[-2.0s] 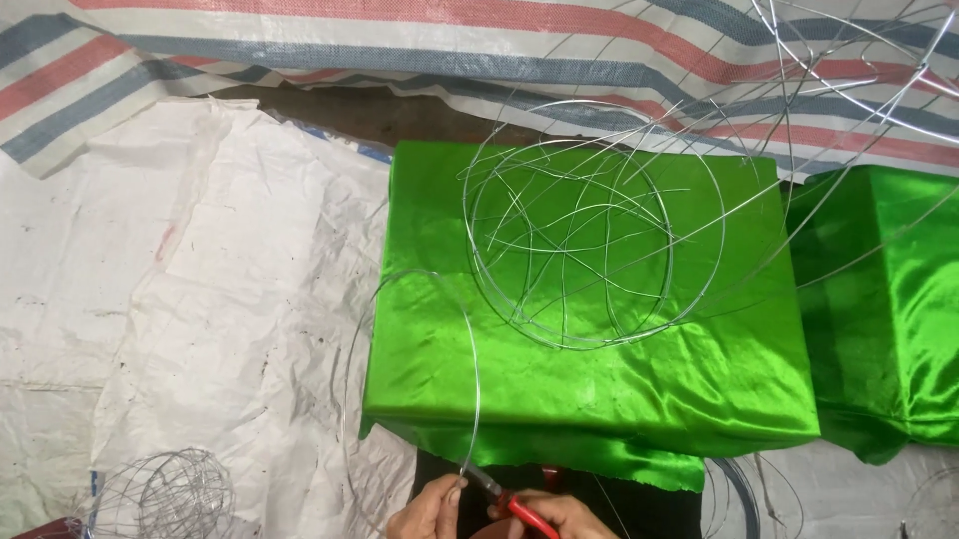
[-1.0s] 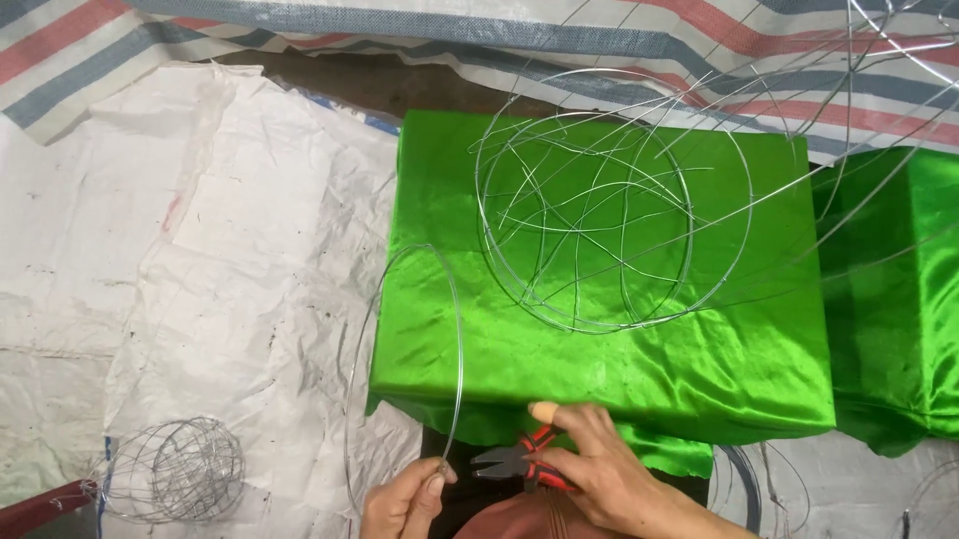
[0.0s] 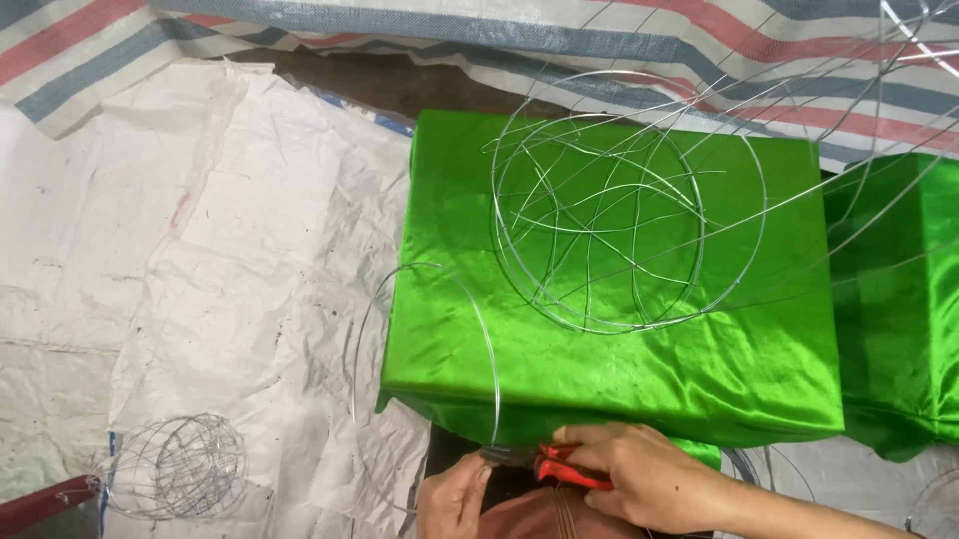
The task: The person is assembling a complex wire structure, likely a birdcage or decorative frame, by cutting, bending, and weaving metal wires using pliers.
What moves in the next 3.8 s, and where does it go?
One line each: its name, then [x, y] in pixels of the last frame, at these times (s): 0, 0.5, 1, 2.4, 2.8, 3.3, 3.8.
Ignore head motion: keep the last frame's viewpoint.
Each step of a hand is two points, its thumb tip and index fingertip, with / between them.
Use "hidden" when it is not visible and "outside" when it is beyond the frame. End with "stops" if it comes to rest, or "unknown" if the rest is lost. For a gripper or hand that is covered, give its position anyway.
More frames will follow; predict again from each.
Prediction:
red-handled pliers: [548, 463] [513, 454] [522, 422] [538, 443] [562, 437] [577, 428] [592, 434]
silver wire ring: [424, 391] [347, 405] [350, 390] [431, 364] [445, 361] stops
left hand: [485, 469]/[502, 456] [429, 460]/[425, 458] [444, 460]/[449, 460] [478, 441]/[489, 445] [518, 417]/[529, 419] [538, 409]/[552, 419] [542, 414]/[550, 438]
right hand: [595, 497]/[559, 478] [559, 491]/[493, 441] [556, 450]/[539, 410] [568, 469]/[545, 443] [588, 467]/[579, 430] [612, 463]/[596, 428] [628, 488]/[593, 437]

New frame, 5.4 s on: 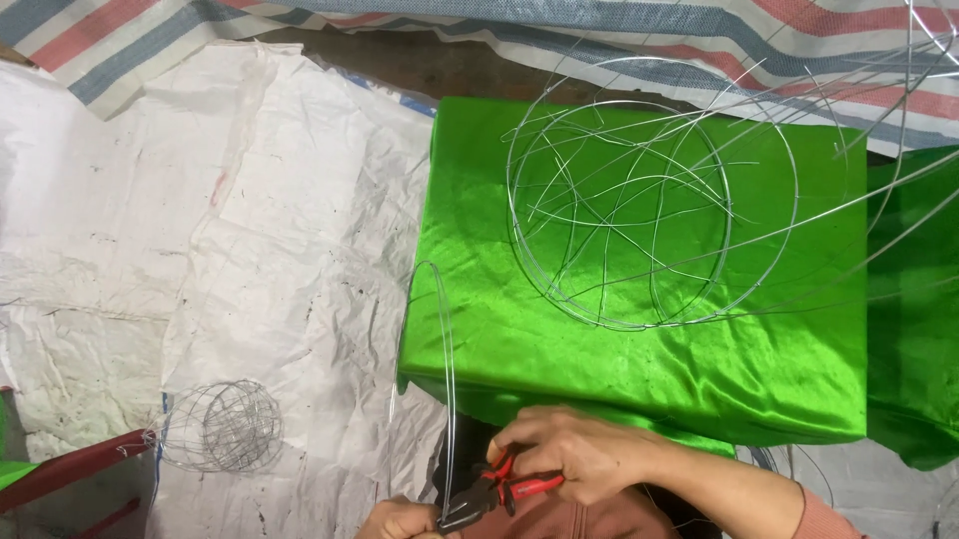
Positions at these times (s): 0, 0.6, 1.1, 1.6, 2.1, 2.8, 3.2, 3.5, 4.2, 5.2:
red-handled pliers: [499, 488] [549, 445] [608, 479] [820, 312] [766, 295] [790, 327] stops
silver wire ring: [429, 397] [397, 379] [371, 458] [487, 207] [704, 136] [642, 154] [644, 155] [639, 158] [642, 154] [700, 52]
left hand: [447, 535]/outside [386, 472]/[406, 450] [329, 485]/[330, 471] [147, 372]/[189, 387] [538, 92]/[565, 88] [485, 155]/[487, 140] [494, 154]/[490, 138] [492, 157]/[487, 141] [483, 154]/[449, 120] [633, 226]/[641, 220]
right hand: [538, 496]/[518, 487] [559, 466]/[541, 447] [624, 466]/[620, 446] [774, 330]/[803, 320] [742, 319]/[767, 299] [806, 149]/[803, 128] [818, 145]/[812, 130] [798, 154]/[808, 124] [820, 139]/[824, 110] [935, 182]/[933, 155]

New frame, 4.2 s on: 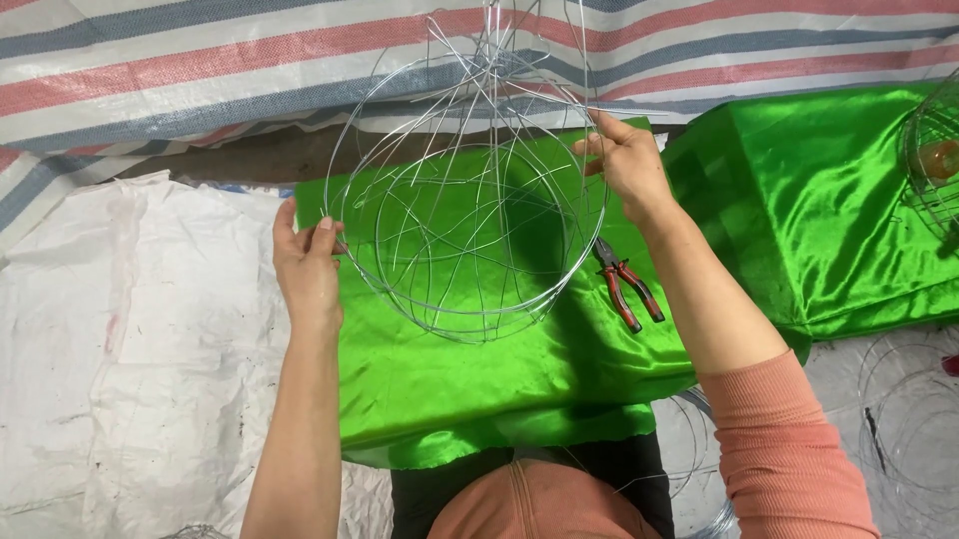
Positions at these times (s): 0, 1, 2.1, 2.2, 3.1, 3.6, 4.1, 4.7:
silver wire ring: [466, 186] [441, 105] [430, 172] [430, 173] [423, 172] [422, 171] [423, 172] [431, 178]
left hand: [326, 225]/[288, 205] [449, 248]/[453, 242] [438, 307]/[444, 302] [437, 308]/[445, 306] [446, 301]/[446, 301] [449, 296]/[446, 303] [446, 297]/[448, 284] [280, 229]/[259, 213]
right hand: [593, 136]/[590, 114] [670, 146]/[667, 127] [547, 251]/[544, 220] [528, 251]/[527, 221] [514, 270]/[526, 253] [514, 266]/[527, 248] [514, 269]/[518, 242] [577, 170]/[579, 147]

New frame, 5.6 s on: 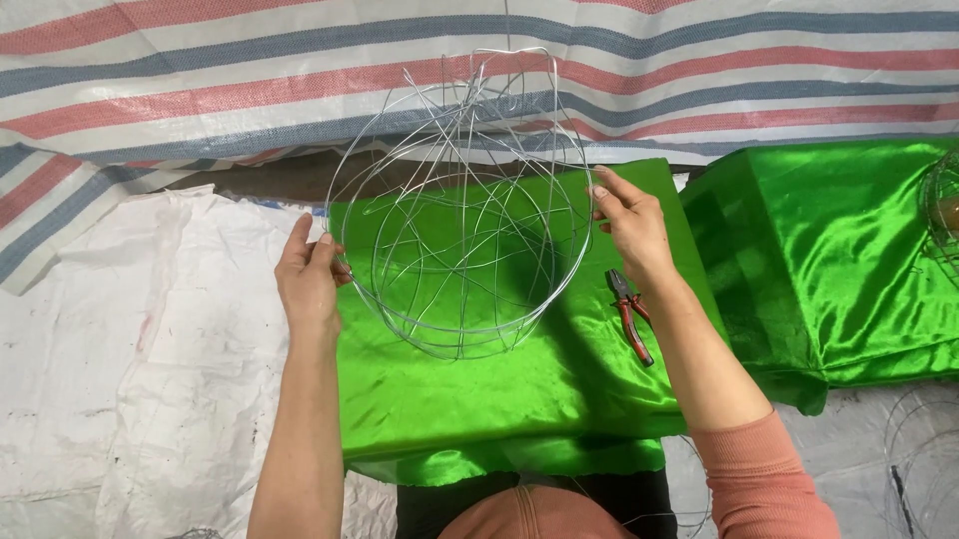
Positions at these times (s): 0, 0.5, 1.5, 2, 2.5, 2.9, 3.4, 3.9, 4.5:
left hand: [323, 239]/[306, 222] [428, 363]/[427, 355] [501, 318]/[516, 311] [500, 306]/[513, 303] [503, 309]/[513, 305] [502, 315]/[508, 310] [506, 309]/[510, 296] [505, 302]/[512, 299] [510, 302]/[509, 277]
right hand: [597, 194]/[601, 169] [589, 300]/[589, 285] [547, 291]/[546, 292] [567, 270]/[564, 265] [589, 148]/[581, 128] [573, 158]/[561, 142] [571, 156]/[562, 138] [593, 281]/[584, 266] [501, 72]/[511, 75]

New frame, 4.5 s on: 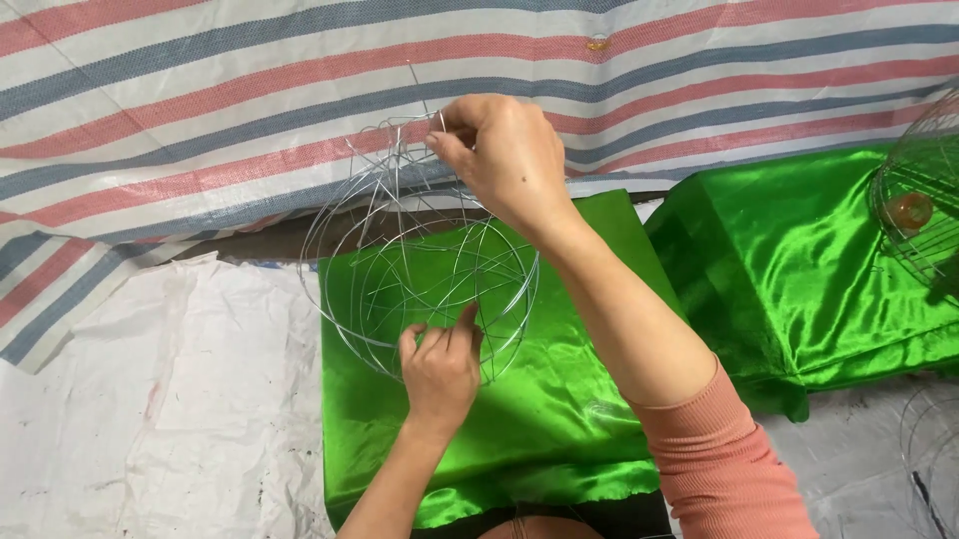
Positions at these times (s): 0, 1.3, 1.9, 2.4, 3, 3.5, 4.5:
silver wire ring: [418, 237] [411, 217] [408, 203] [436, 253] [435, 250] [424, 244] [430, 253]
left hand: [479, 329]/[475, 306] [473, 266]/[482, 260] [470, 247]/[479, 246] [479, 359]/[492, 359] [483, 346]/[490, 353] [466, 343]/[474, 354] [471, 354]/[478, 373]
right hand: [432, 133]/[443, 134] [489, 295]/[483, 266] [498, 357]/[498, 358] [493, 344]/[491, 337] [475, 323]/[471, 305] [517, 287]/[508, 270] [554, 289]/[534, 284]

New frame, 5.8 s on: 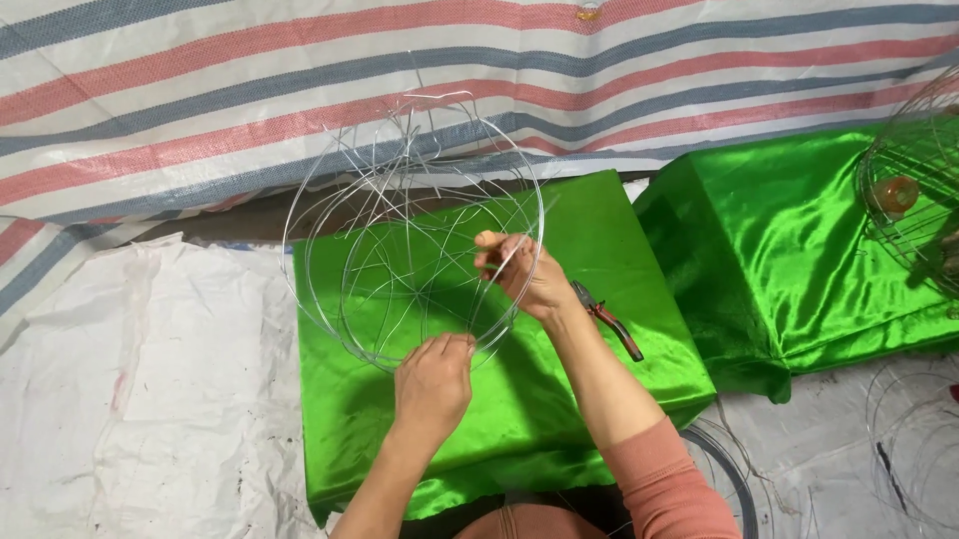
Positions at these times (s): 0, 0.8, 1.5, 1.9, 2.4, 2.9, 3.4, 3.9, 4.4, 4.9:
silver wire ring: [414, 232] [402, 231] [396, 223] [399, 230] [396, 237] [392, 242] [399, 240] [401, 240] [416, 246] [414, 237]
wire cage frame: [423, 250] [423, 250] [423, 250] [423, 250] [411, 254] [402, 264] [402, 263] [401, 265] [404, 273] [390, 278]
left hand: [465, 346]/[467, 349] [459, 347]/[461, 345] [461, 347]/[464, 350] [456, 346]/[462, 345] [442, 346]/[456, 327] [449, 347]/[461, 338] [445, 366]/[460, 350] [449, 354]/[459, 343] [462, 364]/[453, 379] [460, 357]/[465, 365]
right hand: [517, 240]/[501, 250] [549, 429]/[579, 451] [507, 295]/[503, 276] [489, 312]/[491, 304] [498, 345]/[490, 351] [478, 377]/[473, 395] [476, 367]/[466, 382] [476, 396]/[466, 415] [449, 348]/[448, 370] [485, 387]/[467, 350]

